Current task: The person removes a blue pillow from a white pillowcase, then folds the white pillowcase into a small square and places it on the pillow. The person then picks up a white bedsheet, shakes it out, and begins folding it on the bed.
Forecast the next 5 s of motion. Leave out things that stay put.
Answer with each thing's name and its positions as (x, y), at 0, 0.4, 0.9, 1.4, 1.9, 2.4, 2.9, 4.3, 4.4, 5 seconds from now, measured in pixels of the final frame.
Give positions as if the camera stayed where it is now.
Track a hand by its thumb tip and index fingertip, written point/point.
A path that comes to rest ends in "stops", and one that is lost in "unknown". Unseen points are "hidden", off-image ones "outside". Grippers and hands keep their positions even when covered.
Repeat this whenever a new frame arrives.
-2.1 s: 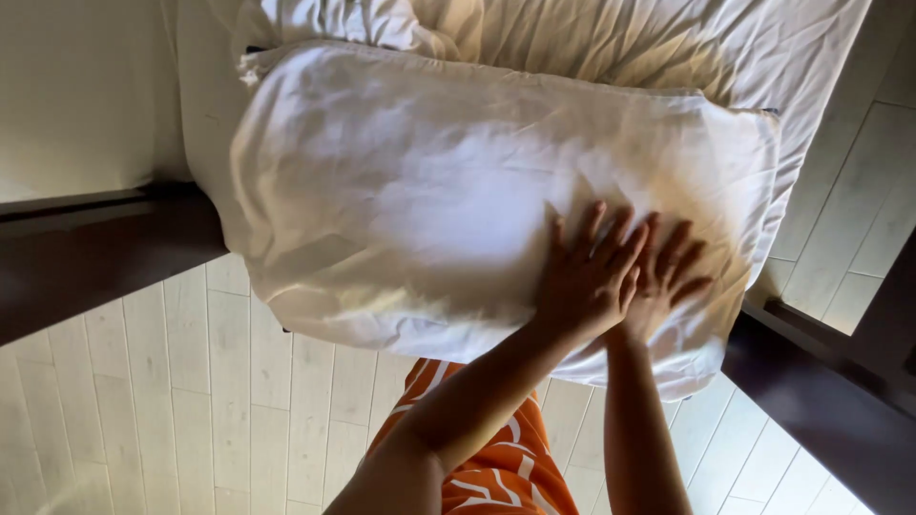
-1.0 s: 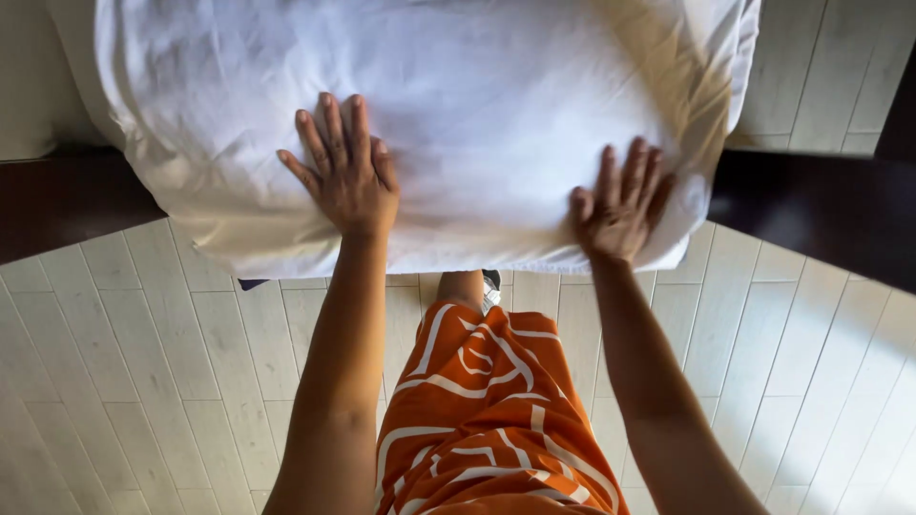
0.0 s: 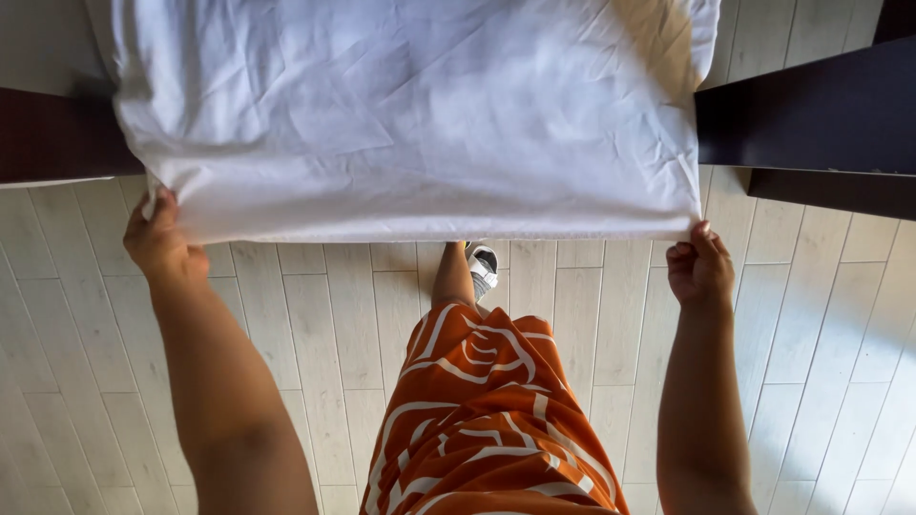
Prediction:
white pillowcase: (408, 93) (412, 88) (422, 54) (422, 54) (422, 54) (422, 54) hidden (419, 113) (410, 111) (436, 169)
left hand: (163, 191)/(152, 185) (192, 211)/(182, 204) (557, 144)/(550, 101) (207, 160)/(176, 148) (317, 49)/(288, 7) (600, 102)/(628, 62) unknown
right hand: (704, 223)/(702, 226) (685, 213)/(686, 214) (595, 128)/(585, 78) (559, 115)/(559, 66) (609, 31)/outside (567, 170)/(606, 147) (559, 181)/(596, 159) (594, 295)/(580, 265) (706, 310)/(648, 248) (824, 248)/(838, 222)

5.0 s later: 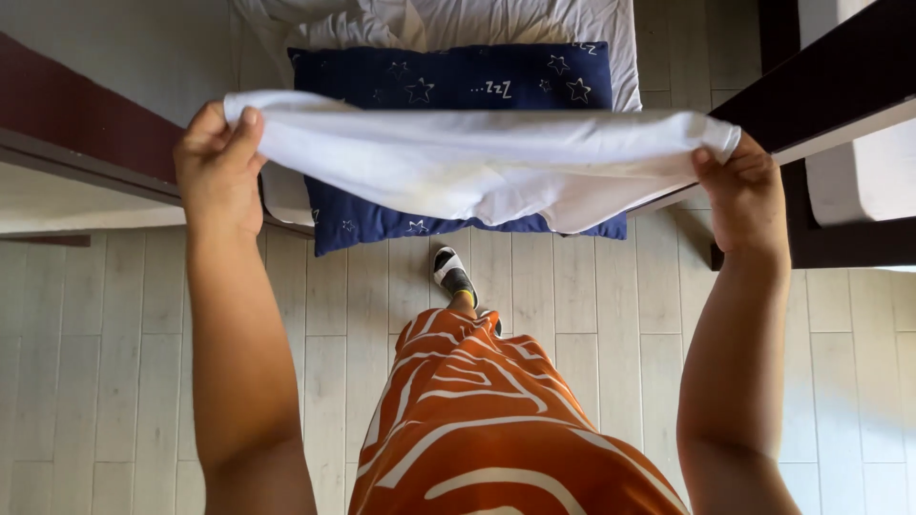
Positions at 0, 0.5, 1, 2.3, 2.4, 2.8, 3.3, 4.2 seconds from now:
white pillowcase: (479, 157) (488, 240) (489, 123) (482, 128) (481, 130) (505, 34) (461, 103) (465, 109)
left hand: (258, 118)/(255, 114) (204, 149)/(195, 178) (372, 112)/(361, 114) (389, 165)/(353, 169) (393, 168)/(371, 173) (337, 26)/(340, 26) (346, 143)/(334, 138) (387, 123)/(367, 103)
right hand: (701, 156)/(702, 139) (731, 161)/(728, 150) (587, 129)/(607, 122) (575, 192)/(598, 192) (576, 187)/(586, 189) outside (585, 148)/(603, 135) (540, 132)/(550, 103)

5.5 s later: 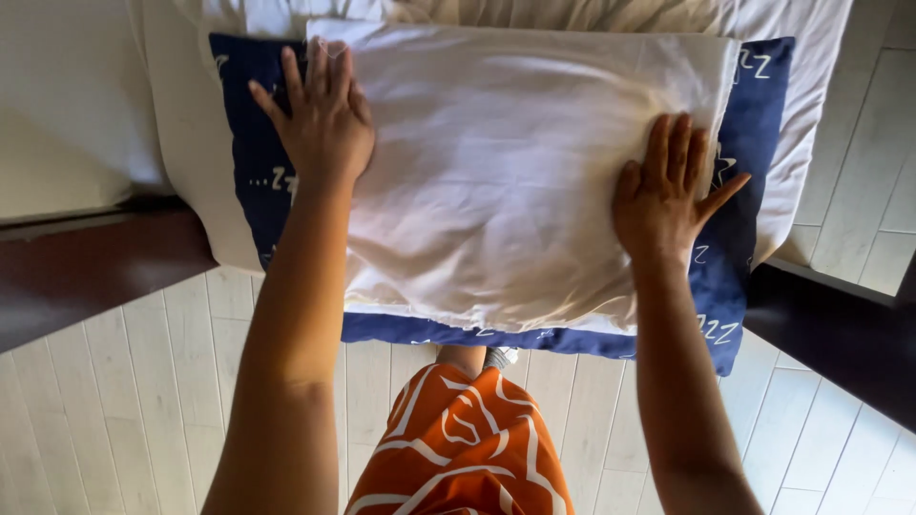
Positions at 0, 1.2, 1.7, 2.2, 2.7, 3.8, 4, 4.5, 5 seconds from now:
white pillowcase: (515, 179) (515, 179) (515, 179) (515, 179) (530, 187) (487, 308) stops
left hand: (361, 88)/(349, 46) (569, 102)/(559, 63) (454, 133)/(432, 84) (325, 197)/(297, 158) (347, 47)/(330, 52) (526, 269)/(508, 225) (622, 263)/(608, 211) (347, 208)/(318, 169) (350, 207)/(321, 170)
right hand: (612, 168)/(644, 120) (662, 90)/(692, 51) (594, 158)/(615, 100) (708, 214)/(752, 183) (728, 100)/(738, 93) (625, 259)/(628, 222) (577, 234)/(611, 190) (525, 261)/(543, 219) (648, 238)/(707, 218)

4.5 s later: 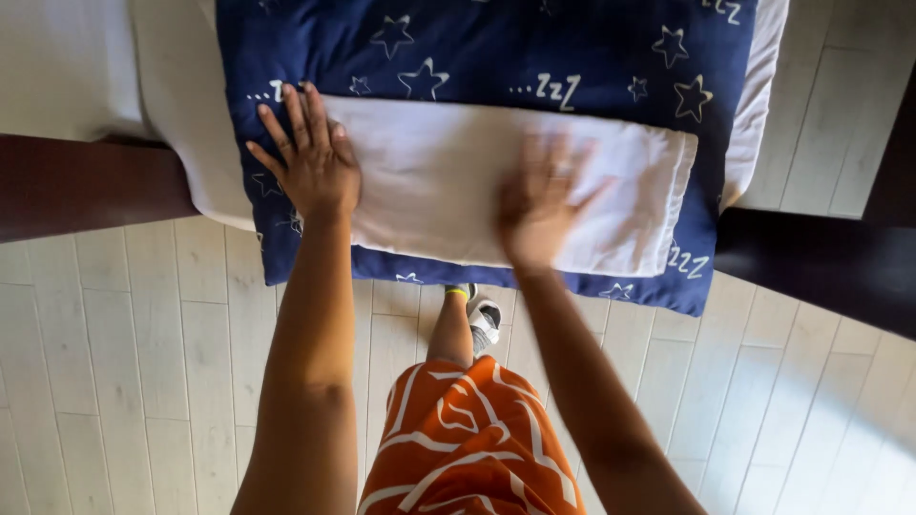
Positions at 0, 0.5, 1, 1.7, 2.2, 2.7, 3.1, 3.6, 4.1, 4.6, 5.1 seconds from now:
white pillowcase: (487, 186) (487, 186) (498, 124) (494, 115) (494, 115) (495, 127) stops
left hand: (337, 128)/(309, 88) (340, 129)/(312, 91) (275, 94)/(263, 61) (486, 142)/(477, 88) (417, 72)/(401, 18) (369, 99)/(348, 52) (352, 48)/(339, 42) (563, 107)/(569, 43) (373, 54)/(351, 10) (361, 66)/(340, 21) (624, 132)/(624, 81)
right hand: (510, 182)/(529, 134) (625, 169)/(678, 148) (733, 120)/(751, 98) (610, 141)/(600, 113) (609, 114)/(636, 60) (640, 124)/(670, 86) (656, 97)/(678, 80) (615, 104)/(628, 60) (608, 98)/(628, 48) (532, 100)/(549, 49) (635, 108)/(663, 69)

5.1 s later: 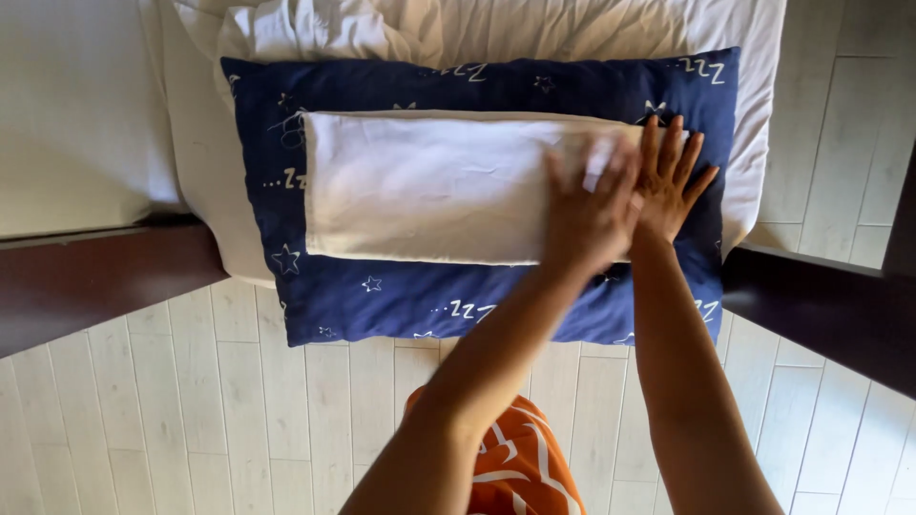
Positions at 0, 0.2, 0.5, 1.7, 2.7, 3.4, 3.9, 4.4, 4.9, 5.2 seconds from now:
white pillowcase: (490, 189) (490, 189) (490, 189) (598, 188) (585, 186) (595, 192) stops
left hand: (616, 192)/(612, 146) (526, 184)/(531, 138) (362, 162)/(338, 123) (670, 175)/(666, 147) (579, 214)/(582, 168) (564, 165)/(561, 120) (529, 171)/(521, 125) (386, 286)/(355, 259) (393, 189)/(358, 169) (507, 228)/(488, 192)
right hand: (628, 161)/(654, 122) (630, 164)/(661, 128) (622, 162)/(654, 126) (543, 316)/(541, 291) (667, 226)/(688, 237) (630, 175)/(663, 138) (624, 177)/(659, 140) (616, 308)/(655, 278) (608, 339)/(605, 330) (553, 365)/(562, 349)

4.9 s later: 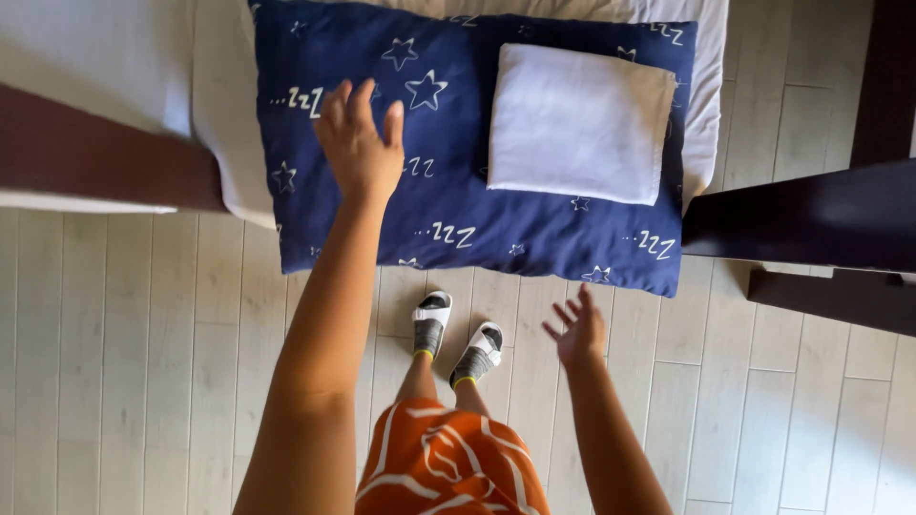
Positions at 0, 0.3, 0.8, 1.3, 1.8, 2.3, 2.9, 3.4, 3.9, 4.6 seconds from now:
left hand: (395, 107)/(365, 85) (495, 143)/(480, 106) (681, 431)/(743, 403) outside outside outside outside (416, 69)/(380, 95) outside outside
right hand: (586, 289)/(584, 289) (533, 309)/(543, 298) (687, 435)/(744, 414) outside outside outside outside outside outside outside

